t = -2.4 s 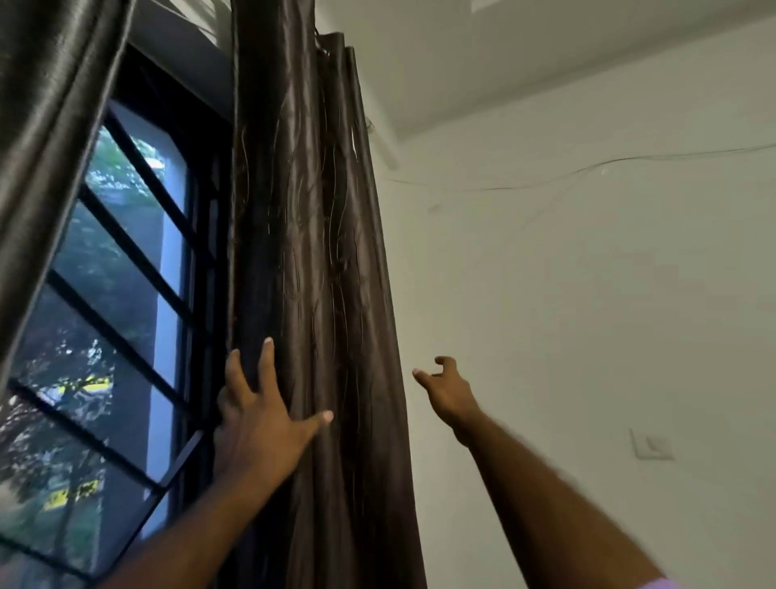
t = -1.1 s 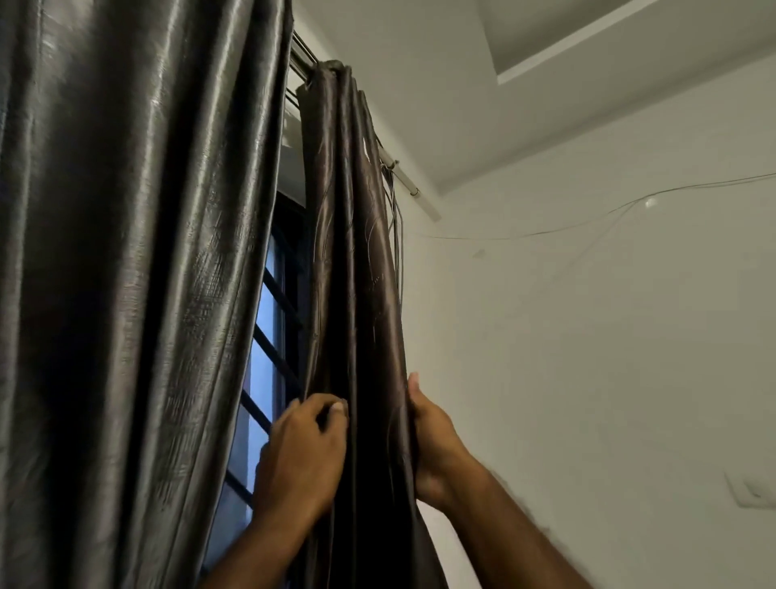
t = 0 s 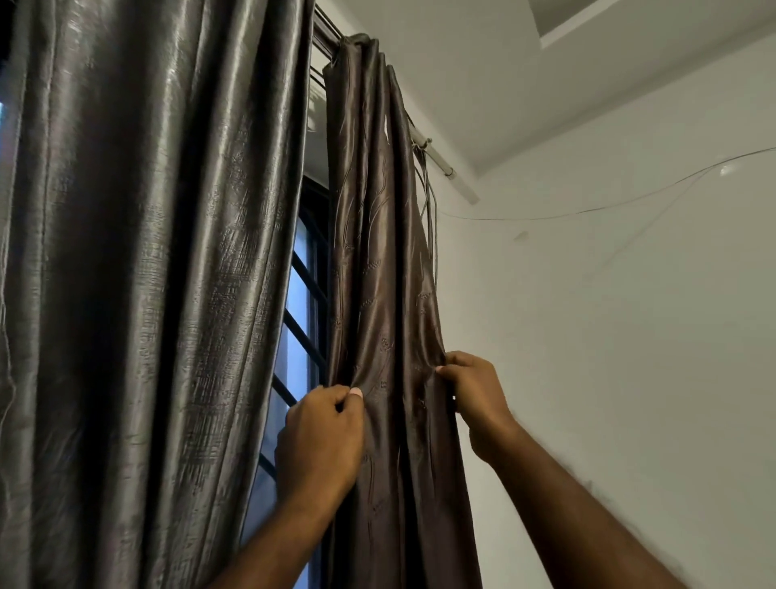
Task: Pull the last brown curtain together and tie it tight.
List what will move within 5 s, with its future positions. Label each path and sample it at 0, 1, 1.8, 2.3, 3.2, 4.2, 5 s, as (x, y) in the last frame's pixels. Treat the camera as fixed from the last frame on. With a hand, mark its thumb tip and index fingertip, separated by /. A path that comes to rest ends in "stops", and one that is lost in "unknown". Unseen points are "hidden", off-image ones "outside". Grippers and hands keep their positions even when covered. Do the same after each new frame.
dark brown curtain: (390, 340) (394, 340) (390, 344) (371, 389) (384, 525) (398, 489) (388, 486)
left hand: (353, 386)/(354, 430) (381, 381)/(360, 362) (374, 403)/(368, 368) (357, 497)/(378, 431) outside outside (425, 548)/(410, 531)
right hand: (444, 372)/(425, 369) (419, 363)/(402, 365) (406, 356)/(394, 356) (381, 419)/(373, 416) outside/(377, 545) outside/(385, 588) outside

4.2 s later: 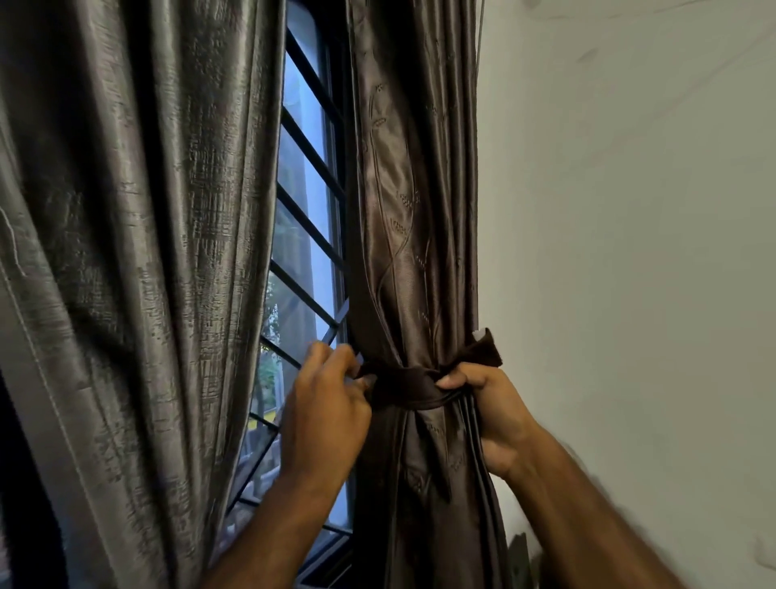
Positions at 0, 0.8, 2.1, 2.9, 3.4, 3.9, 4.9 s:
dark brown curtain: (418, 285) (400, 278) (392, 289) (401, 294) (392, 295) (396, 291) (407, 301)
brown curtain tieback strap: (418, 384) (435, 371) (402, 388) (403, 383) (401, 384) (413, 373) (419, 377)
left hand: (357, 378)/(358, 379) (441, 339)/(428, 327) (415, 357)/(405, 372) (396, 362)/(405, 361) (400, 367)/(403, 359) (424, 368)/(420, 352) (398, 391)/(410, 356)
right hand: (438, 386)/(402, 372) (406, 385)/(389, 373) (402, 395)/(392, 383) (407, 371)/(413, 374) (404, 377)/(406, 359) (416, 387)/(414, 360) (448, 386)/(440, 358)

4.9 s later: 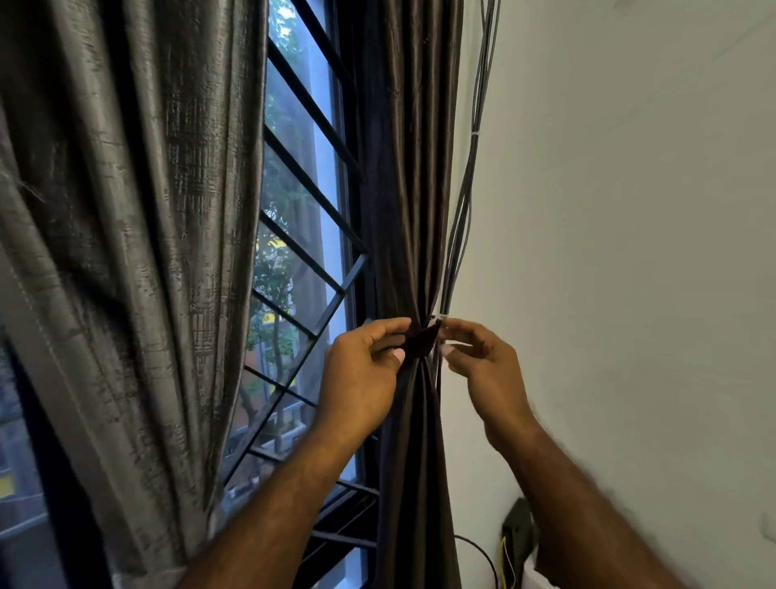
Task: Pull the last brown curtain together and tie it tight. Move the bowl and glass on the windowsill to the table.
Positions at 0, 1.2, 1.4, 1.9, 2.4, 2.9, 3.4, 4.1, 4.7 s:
dark brown curtain: (415, 267) outside stops
left hand: (397, 353)/(410, 318) outside outside outside outside outside outside outside outside
right hand: (449, 350)/(442, 323) outside outside outside outside outside outside outside outside

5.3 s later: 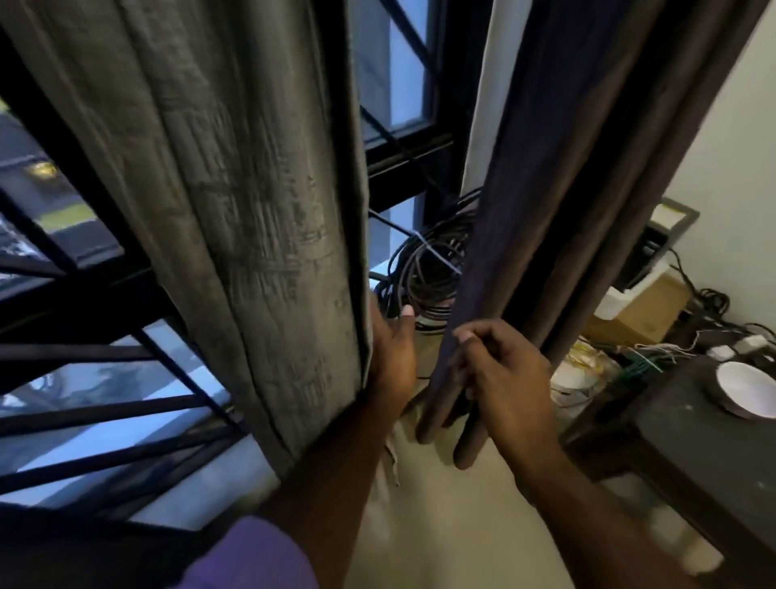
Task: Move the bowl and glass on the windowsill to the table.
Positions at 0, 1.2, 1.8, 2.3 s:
clear drinking glass: hidden (319, 400) (423, 392) outside
clear drinking glass: hidden (366, 366) (490, 405) outside
left hand: (412, 299)/(374, 292) (342, 401)/(305, 397) (445, 412)/(413, 385) outside/(753, 387)
right hand: (466, 335)/(453, 337) (353, 380)/(374, 354) (473, 413)/(495, 388) outside

